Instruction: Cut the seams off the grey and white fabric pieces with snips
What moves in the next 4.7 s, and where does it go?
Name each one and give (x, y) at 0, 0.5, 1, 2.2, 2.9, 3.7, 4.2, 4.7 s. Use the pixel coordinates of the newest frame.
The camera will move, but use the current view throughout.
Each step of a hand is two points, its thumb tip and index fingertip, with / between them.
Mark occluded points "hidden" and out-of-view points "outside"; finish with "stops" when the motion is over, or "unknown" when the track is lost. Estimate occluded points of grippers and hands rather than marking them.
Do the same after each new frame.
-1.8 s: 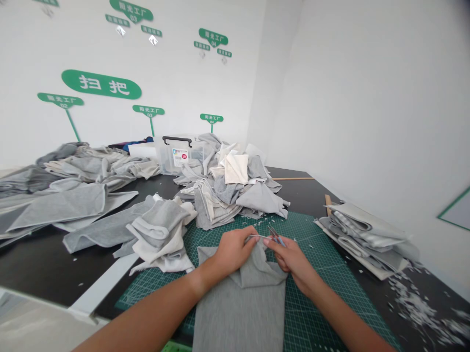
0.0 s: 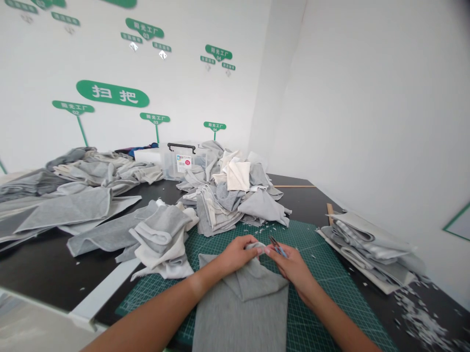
blue-handled thread snips: (279, 249) (276, 252) (265, 253) hidden hidden hidden (275, 245) (291, 234)
left hand: (263, 251)/(261, 254) (263, 256)/(260, 259) (260, 240)/(258, 248) (262, 241)/(262, 248) (262, 243)/(262, 249) (263, 243)/(263, 251) (264, 243)/(263, 249) (265, 248)/(261, 252)
right hand: (266, 246)/(267, 254) (265, 249)/(265, 257) (267, 245)/(264, 259) (266, 249)/(264, 261) (267, 250)/(263, 262) (268, 248)/(266, 261) (269, 245)/(267, 250) (282, 236)/(281, 240)

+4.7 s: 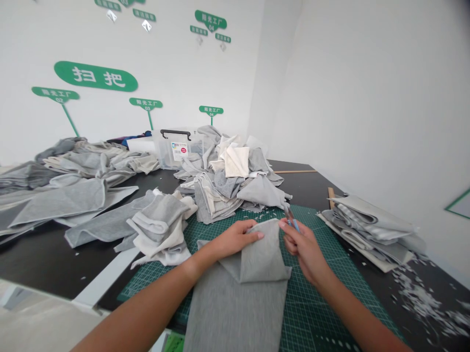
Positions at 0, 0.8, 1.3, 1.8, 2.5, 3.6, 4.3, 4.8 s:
grey fabric piece: (239, 291) (303, 254) (278, 252) (261, 272) (264, 295) (263, 284) (263, 289) (263, 290)
blue-handled thread snips: (292, 220) (329, 209) (355, 202) (285, 219) (280, 237) (274, 237) (270, 235) (269, 235)
left hand: (265, 234)/(260, 238) (223, 174)/(217, 175) (232, 185)/(231, 190) (253, 214)/(253, 215) (263, 231)/(264, 234) (262, 229)/(262, 231) (262, 231)/(264, 234) (262, 232)/(264, 236)

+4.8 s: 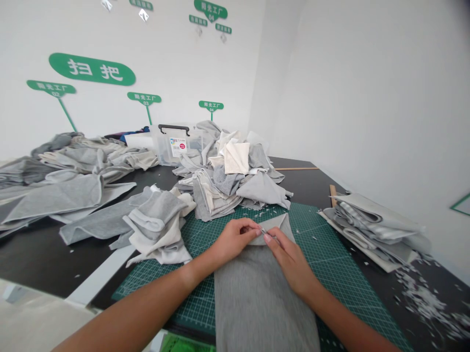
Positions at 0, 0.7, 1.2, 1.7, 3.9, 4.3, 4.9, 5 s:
grey fabric piece: (262, 291) (262, 290) (261, 289) (262, 291) (296, 290) (274, 280) (251, 274) (252, 275)
blue-handled thread snips: (269, 234) (266, 233) (272, 235) (278, 237) hidden hidden (261, 224) (261, 229)
left hand: (262, 231)/(264, 234) (263, 231)/(264, 235) (263, 231)/(265, 235) (263, 229)/(264, 232) (196, 222)/(197, 226) (235, 225)/(233, 227) (253, 229)/(252, 233) (252, 228)/(250, 232)

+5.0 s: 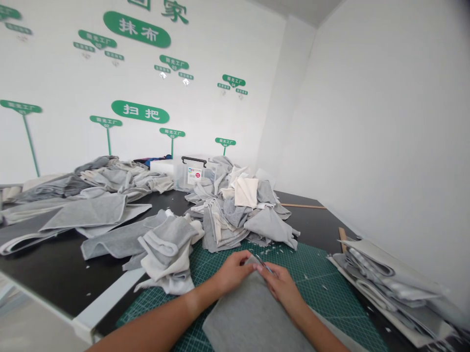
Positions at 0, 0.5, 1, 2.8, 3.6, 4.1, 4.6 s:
grey fabric piece: (257, 320) (257, 319) (257, 323) (273, 350) (273, 351) outside outside
right hand: (259, 264)/(257, 274) (263, 263)/(262, 267) (260, 268)/(257, 267) (264, 265)/(267, 272) (263, 265)/(263, 270) (266, 265)/(265, 278) (265, 268)/(266, 281)

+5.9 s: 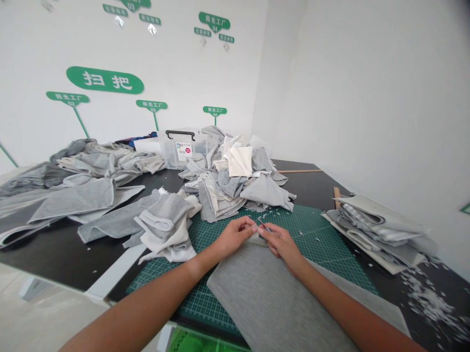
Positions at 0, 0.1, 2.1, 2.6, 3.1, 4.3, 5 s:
grey fabric piece: (271, 299) (271, 299) hidden (295, 235) (267, 266) (269, 289) (270, 285)
blue-handled thread snips: (265, 228) (265, 228) hidden (346, 188) hidden (279, 233) (270, 222)

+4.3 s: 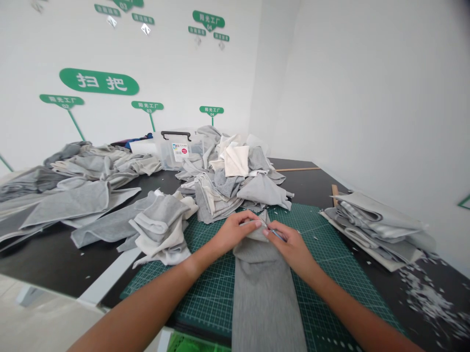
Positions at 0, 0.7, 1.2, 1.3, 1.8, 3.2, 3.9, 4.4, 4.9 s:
blue-handled thread snips: (275, 233) (265, 222) (266, 225) (266, 225) (266, 224) (267, 227) (266, 227) (266, 228) hidden
right hand: (265, 231)/(266, 236) (269, 228)/(272, 241) (268, 229)/(271, 241) stops

